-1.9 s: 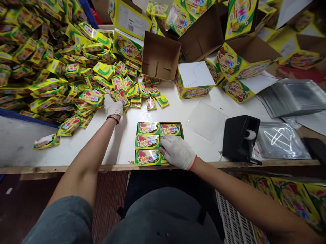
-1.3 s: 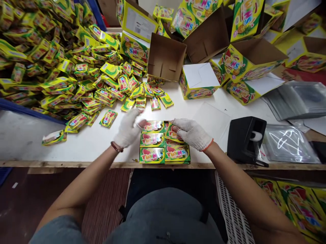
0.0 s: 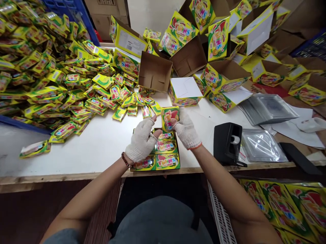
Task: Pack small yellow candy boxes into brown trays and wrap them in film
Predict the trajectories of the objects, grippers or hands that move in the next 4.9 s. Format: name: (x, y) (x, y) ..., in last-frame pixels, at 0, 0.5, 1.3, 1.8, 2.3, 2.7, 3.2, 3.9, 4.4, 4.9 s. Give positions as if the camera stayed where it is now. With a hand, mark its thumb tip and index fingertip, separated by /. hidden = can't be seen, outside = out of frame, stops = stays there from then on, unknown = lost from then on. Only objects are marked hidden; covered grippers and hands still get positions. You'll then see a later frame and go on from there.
clear plastic film cover: (203, 130) (203, 130) (203, 130) (203, 130) (203, 130) (203, 130) (198, 123) (198, 124) (173, 126) (153, 150)
small yellow candy box: (170, 119) (161, 135) (156, 136) (164, 133) stops
left hand: (158, 133)/(158, 118) (153, 143)/(152, 131) (154, 144)/(153, 133) (153, 141)/(153, 131) (155, 140)/(156, 131) (172, 145)/(176, 134) (174, 158)/(180, 142) (160, 164)/(161, 146) (121, 124)/(126, 118) (136, 129)/(136, 132)
right hand: (168, 121)/(165, 110) (160, 135)/(159, 134) (161, 138)/(157, 131) (171, 124)/(168, 127) (176, 124)/(169, 124) (175, 127)/(169, 126) (187, 136)/(188, 133) (188, 137)/(188, 133) (194, 136)/(189, 135) (174, 151)/(167, 148)

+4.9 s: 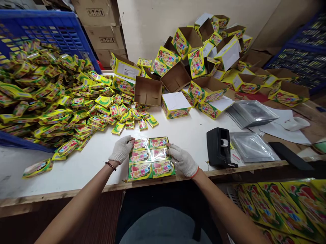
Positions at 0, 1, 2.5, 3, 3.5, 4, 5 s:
filled yellow candy tray: (151, 159) (154, 156) (151, 154) (151, 154) (152, 156) (152, 157) (162, 139)
clear plastic film cover: (150, 158) (154, 154) (152, 153) (152, 153) (153, 155) (153, 155) (162, 138)
left hand: (134, 141)/(135, 143) (171, 151)/(174, 144) (176, 159)/(172, 145) (177, 162)/(174, 147) (177, 160)/(172, 149) (171, 152)/(174, 140) (153, 158)/(159, 157)
right hand: (171, 158)/(164, 156) (177, 171)/(179, 170) (239, 165)/(237, 168) (224, 173)/(229, 182) (174, 153)/(179, 155) (172, 155)/(173, 157) (242, 154)/(237, 153)

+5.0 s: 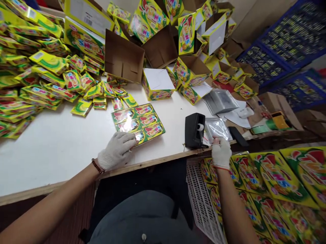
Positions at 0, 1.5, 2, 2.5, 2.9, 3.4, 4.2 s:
filled yellow candy tray: (139, 125) (137, 126) (136, 125) (140, 126) (145, 130) (149, 121) (150, 119)
clear plastic film cover: (139, 123) (137, 125) (136, 123) (141, 125) (145, 129) (149, 119) (151, 117)
left hand: (128, 146)/(135, 145) (132, 147)/(140, 142) (145, 142)/(144, 141) (122, 132)/(123, 122) (138, 154)/(143, 152) (150, 140)/(152, 141) (149, 140)/(151, 141)
right hand: (209, 138)/(205, 137) (145, 143)/(148, 151) (145, 144)/(149, 149) (155, 120)/(160, 116) (160, 142)/(158, 131) (207, 138)/(201, 141) (199, 154)/(197, 158)

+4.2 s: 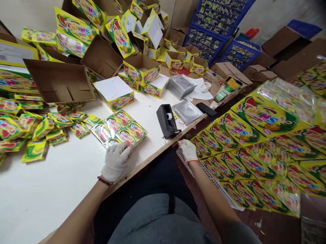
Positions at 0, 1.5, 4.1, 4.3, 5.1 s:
yellow tray with brown interior: (114, 93) (114, 93) (114, 93) (117, 101) (130, 137)
right hand: (179, 144)/(180, 148) (140, 123)/(142, 124) (139, 100)/(138, 94) unknown

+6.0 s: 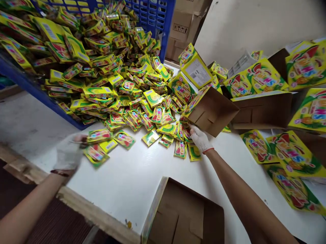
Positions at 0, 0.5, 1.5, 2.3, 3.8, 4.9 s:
yellow tray with brown interior: (183, 217) (183, 217) outside outside stops
bunch of yellow candy boxes: (155, 123) (144, 135) (162, 228) stops
small yellow candy box: hidden hidden (151, 221) (185, 243) outside outside
small yellow candy box: hidden hidden (155, 187) (155, 187) outside outside
small yellow candy box: hidden hidden hidden hidden (174, 217) (194, 207)
left hand: (79, 131)/(85, 136) (123, 138)/(122, 128) (142, 232)/(150, 231) outside outside/(194, 226) (156, 206)/(157, 183)
right hand: (192, 132)/(190, 126) (165, 134)/(160, 131) outside outside/(187, 238) outside/(207, 231) (205, 215)/(194, 198)

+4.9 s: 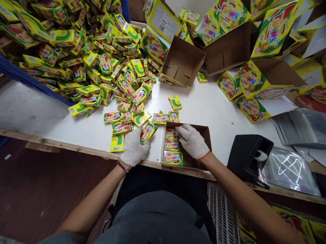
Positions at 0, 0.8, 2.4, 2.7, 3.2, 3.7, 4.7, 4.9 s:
small yellow candy box: (148, 131) (192, 162) (197, 160) stops
small yellow candy box: hidden hidden (193, 147) (190, 148) (199, 148) (199, 148) hidden hidden
small yellow candy box: (131, 135) (131, 135) hidden (137, 135) (176, 132) (200, 134) (195, 136) (194, 136)
left hand: (146, 140)/(143, 127) (166, 162)/(169, 159) (152, 139)/(150, 132) (141, 140)/(133, 130) (175, 144)/(169, 116) (193, 168)/(189, 161) (199, 145)/(202, 138) (196, 156)/(198, 141)
right hand: (180, 135)/(173, 130) (192, 159)/(188, 157) (192, 145)/(187, 143) (190, 146)/(189, 143) (178, 130)/(174, 119) (208, 131)/(202, 130) (206, 131)/(203, 123) (205, 136)/(199, 126)

